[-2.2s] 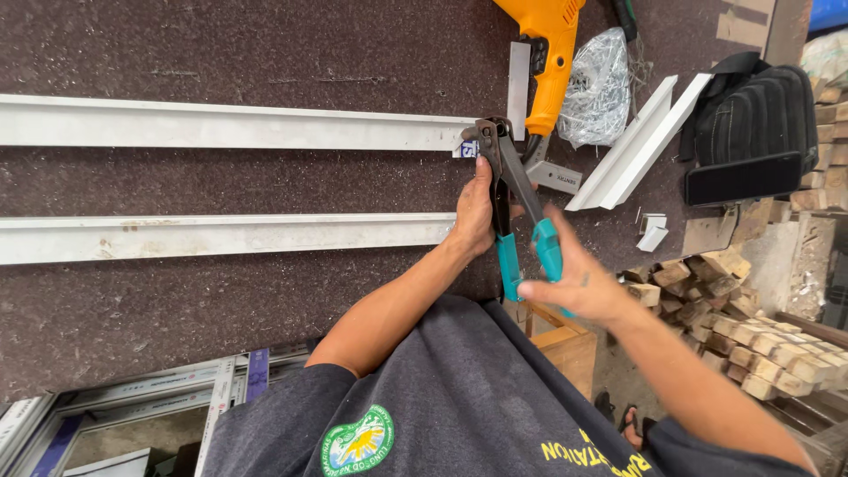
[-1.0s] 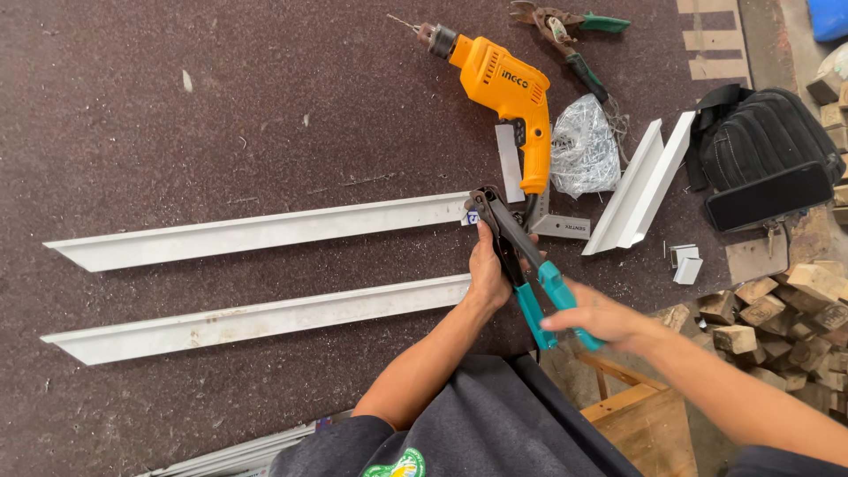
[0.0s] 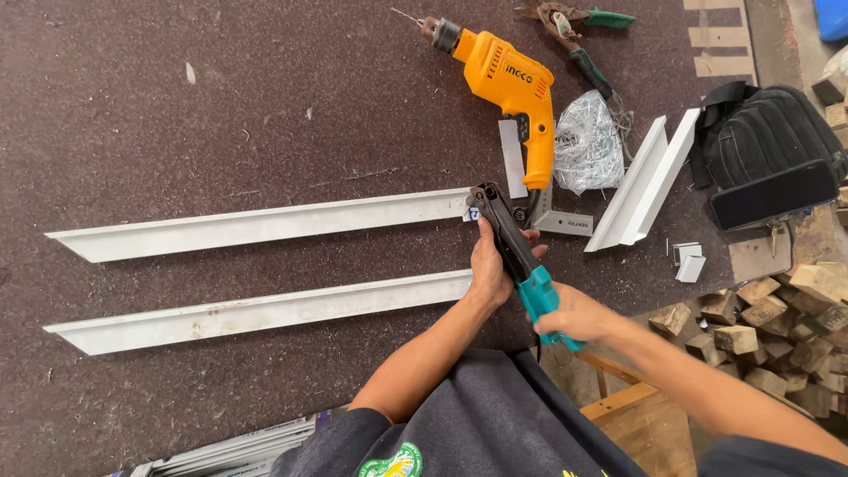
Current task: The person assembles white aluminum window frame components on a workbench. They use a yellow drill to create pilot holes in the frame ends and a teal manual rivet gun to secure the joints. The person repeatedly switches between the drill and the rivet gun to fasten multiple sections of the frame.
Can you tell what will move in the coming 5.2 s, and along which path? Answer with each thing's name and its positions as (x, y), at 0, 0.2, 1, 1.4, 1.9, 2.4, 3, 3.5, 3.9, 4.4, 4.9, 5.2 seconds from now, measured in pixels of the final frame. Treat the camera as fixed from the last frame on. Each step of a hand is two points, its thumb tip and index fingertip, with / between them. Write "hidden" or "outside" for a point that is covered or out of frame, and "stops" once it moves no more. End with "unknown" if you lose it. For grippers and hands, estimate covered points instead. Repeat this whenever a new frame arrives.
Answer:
rivet gun with teal handles: (519, 260) (523, 260) (637, 324) (629, 328) (588, 301) stops
long white aluminum profile: (265, 224) (265, 224) (265, 224) (265, 224) (265, 224) (258, 246) (54, 296) (198, 228) (284, 152) (264, 314) (254, 326) (254, 326)
long white stained aluminum profile: (262, 313) (262, 313) (262, 313) (262, 313) (262, 313) (255, 316) (8, 366) (138, 289) (208, 179) (269, 278) (317, 267) (297, 268)
small white aluminum corner bracket: (690, 268) (690, 268) (690, 268) (690, 268) (690, 268) (690, 268) (690, 268) (690, 268) (690, 268) (690, 268) (658, 252) (654, 245)
left hand: (478, 221)/(520, 234) (479, 222)/(519, 227) (592, 312)/(605, 316) (553, 337)/(553, 328) (311, 345)/(266, 340) (269, 315)/(250, 312) (71, 360)/(70, 342) (205, 248)/(200, 239) (251, 198)/(251, 171) (305, 292)/(298, 266) (407, 268)/(392, 225) (396, 265)/(382, 232)
right hand: (540, 327)/(534, 303) (559, 318)/(545, 291) (723, 365)/(699, 323) (656, 348)/(651, 315) (560, 260)/(563, 232) (394, 258)/(380, 226) (243, 313)/(168, 254) (324, 321)/(307, 251) (361, 306)/(377, 240) (438, 303)/(451, 262) (636, 251)/(661, 241) (634, 248)/(669, 241)

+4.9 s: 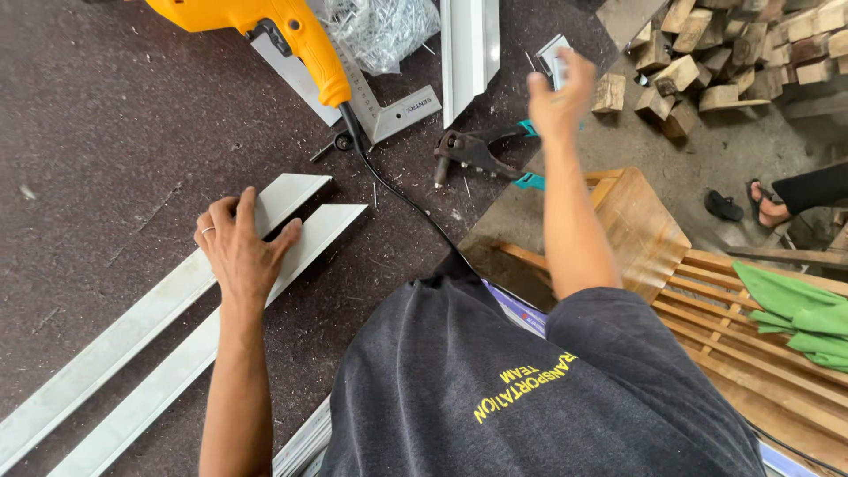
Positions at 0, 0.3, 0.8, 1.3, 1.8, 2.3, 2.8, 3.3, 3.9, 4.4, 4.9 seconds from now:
long white stained aluminum profile: (152, 311) (128, 328) (103, 363) (92, 395) (86, 400) (88, 395) (89, 391) (91, 382) (85, 365) (98, 348) (102, 341)
small white aluminum corner bracket: (560, 69) (554, 63) (336, 165) (324, 191) (319, 205) (332, 184) (315, 212) (291, 218) (289, 191) (266, 182) (276, 181)
left hand: (298, 228)/(250, 192) (281, 234)/(242, 207) (266, 244)/(236, 209) (241, 261)/(229, 253) (255, 264)/(239, 256) (255, 260)/(243, 253) (263, 260)/(241, 249) (274, 259)/(233, 238) (269, 254)/(226, 217) (259, 226)/(231, 183) (262, 219)/(239, 187)
right hand: (534, 82)/(555, 59) (532, 79)/(565, 52) (342, 177)/(342, 146) (326, 198)/(327, 153) (322, 204)/(320, 179) (334, 204)/(312, 178) (315, 231)/(303, 204) (300, 231)/(284, 208) (314, 184)/(293, 171) (328, 208)/(311, 165) (292, 175)/(279, 166)

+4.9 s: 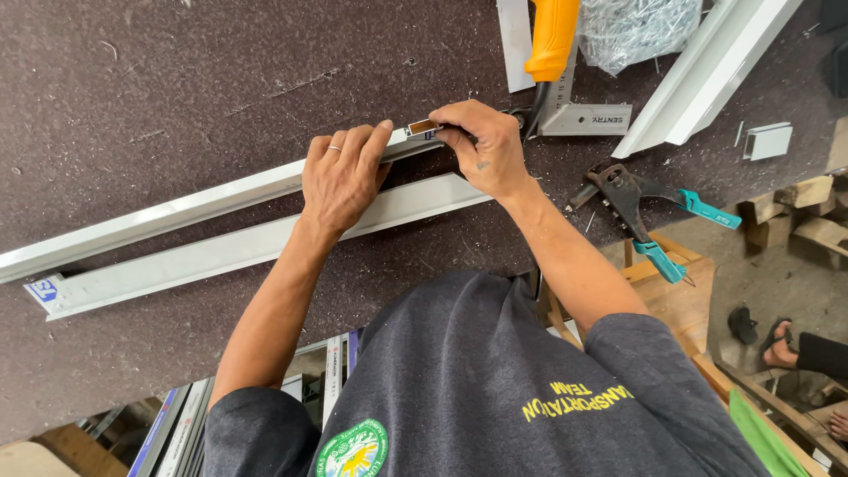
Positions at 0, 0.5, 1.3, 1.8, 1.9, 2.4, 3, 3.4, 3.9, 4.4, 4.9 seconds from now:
long white stained aluminum profile: (205, 203) (229, 183) (184, 187) (192, 189) (187, 190) (188, 173) (209, 171) (201, 165) stops
yellow electric drill: (554, 32) (554, 32) (554, 32) (539, 17) (536, 15) (537, 8) (571, 230) (478, 278) (458, 278) (373, 317) (363, 315)
left hand: (387, 157)/(388, 120) (375, 156)/(410, 135) (416, 166)/(416, 99) (416, 163)/(417, 106) (416, 163)/(417, 109) (417, 162)/(423, 105) (422, 163)/(428, 96) (424, 161)/(431, 110) stops
right hand: (440, 130)/(436, 117) (456, 133)/(432, 126) (433, 136)/(421, 89) unknown

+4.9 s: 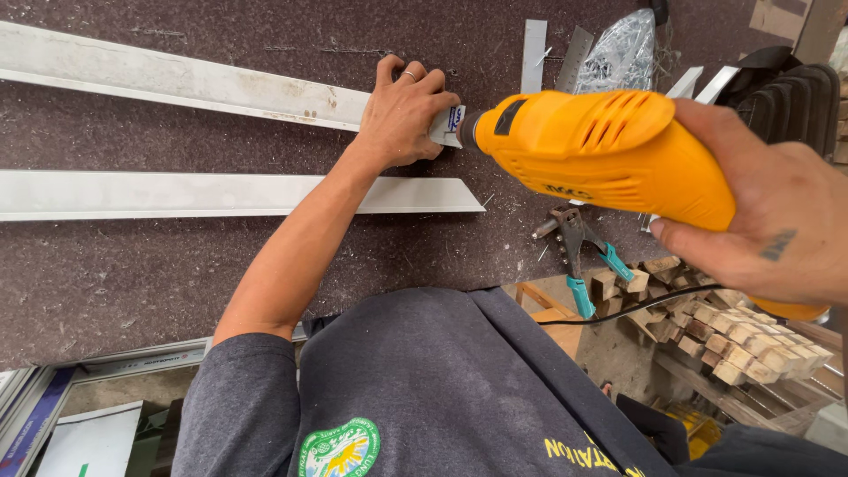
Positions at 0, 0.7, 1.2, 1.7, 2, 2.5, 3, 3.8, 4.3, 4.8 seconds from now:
rivet gun with teal handles: (579, 249) (579, 249) (579, 249) (579, 249) (579, 249) (579, 249) (579, 249) (579, 249) (562, 258) (505, 196)
long white stained aluminum profile: (199, 82) (197, 79) (194, 78) (190, 89) (191, 86) (177, 83) (175, 82) (170, 84) (217, 86) (120, 77)
yellow electric drill: (607, 154) (579, 166) (730, 110) outside outside (525, 29) stops
small white aluminum corner bracket: (454, 121) (450, 114) (450, 115) (447, 108) (446, 107) (445, 110) (443, 107) (438, 103) (432, 105) (420, 101)
left hand: (432, 148)/(454, 104) (432, 147)/(453, 100) (427, 145)/(449, 100) (426, 141)/(445, 92) (426, 141)/(446, 94) (426, 141)/(445, 94) (423, 141)/(440, 89) (420, 139)/(433, 85) (416, 140)/(429, 92) (408, 134)/(419, 112)
right hand: (666, 225)/(667, 106) (630, 240)/(627, 116) (757, 182)/(800, 70) (557, 6)/outside outside (524, 62)/(536, 41) (533, 107)/(536, 92) (461, 154)/(470, 110) (554, 273)/(584, 238) (515, 207)/(536, 175)

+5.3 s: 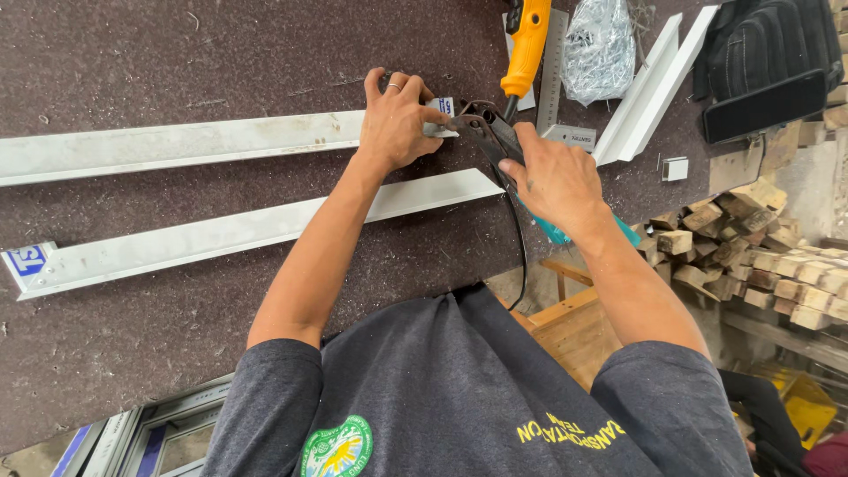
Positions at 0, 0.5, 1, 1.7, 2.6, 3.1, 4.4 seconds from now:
rivet gun with teal handles: (514, 162) (497, 159) (497, 158) (495, 187) (493, 204) (488, 207) (490, 211)
long white stained aluminum profile: (199, 143) (197, 140) (195, 136) (195, 146) (190, 146) (174, 151) (167, 143)
right hand: (505, 165)/(524, 135) (495, 167)/(514, 140) (497, 166)/(516, 138) (471, 175)/(499, 149) (514, 278)/(494, 229) (486, 275)/(482, 235) (494, 275)/(488, 240)

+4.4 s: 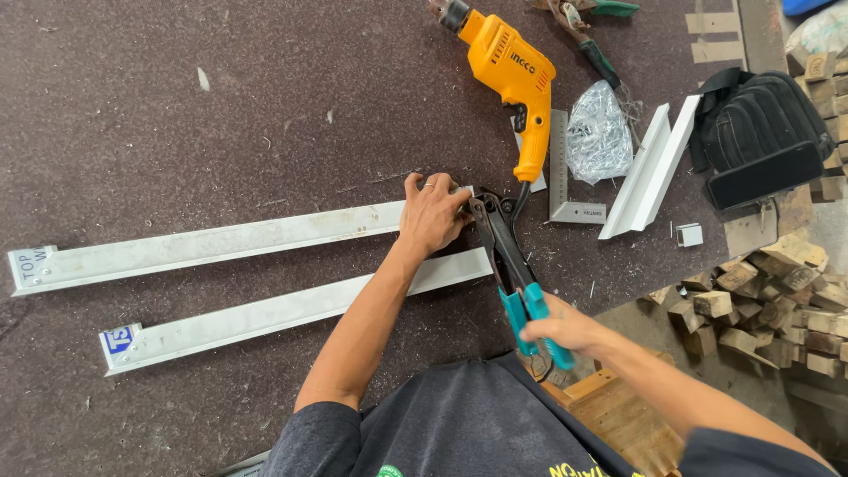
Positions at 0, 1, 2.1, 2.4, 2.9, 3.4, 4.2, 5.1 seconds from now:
rivet gun with teal handles: (514, 272) (602, 333) (636, 264) stops
long white stained aluminum profile: (241, 240) (252, 242) (253, 248) (258, 246) (265, 249) (275, 244) (266, 240) (267, 242)
yellow electric drill: (514, 70) (514, 70) (514, 70) (514, 70) (508, 77) (554, 110) (598, 192) (584, 197)
left hand: (470, 217)/(467, 200) (465, 228)/(464, 206) (460, 226)/(450, 203) (452, 195)/(446, 186) (451, 237)/(448, 191) (452, 230)/(448, 190) (455, 225)/(458, 198) (454, 227)/(451, 190)
right hand: (526, 331)/(516, 297) (649, 400)/(624, 368) (641, 290)/(651, 268) (576, 212)/(586, 198) (522, 111)/(505, 120) (555, 146)/(559, 115) (629, 231)/(615, 150) (620, 235)/(610, 159)

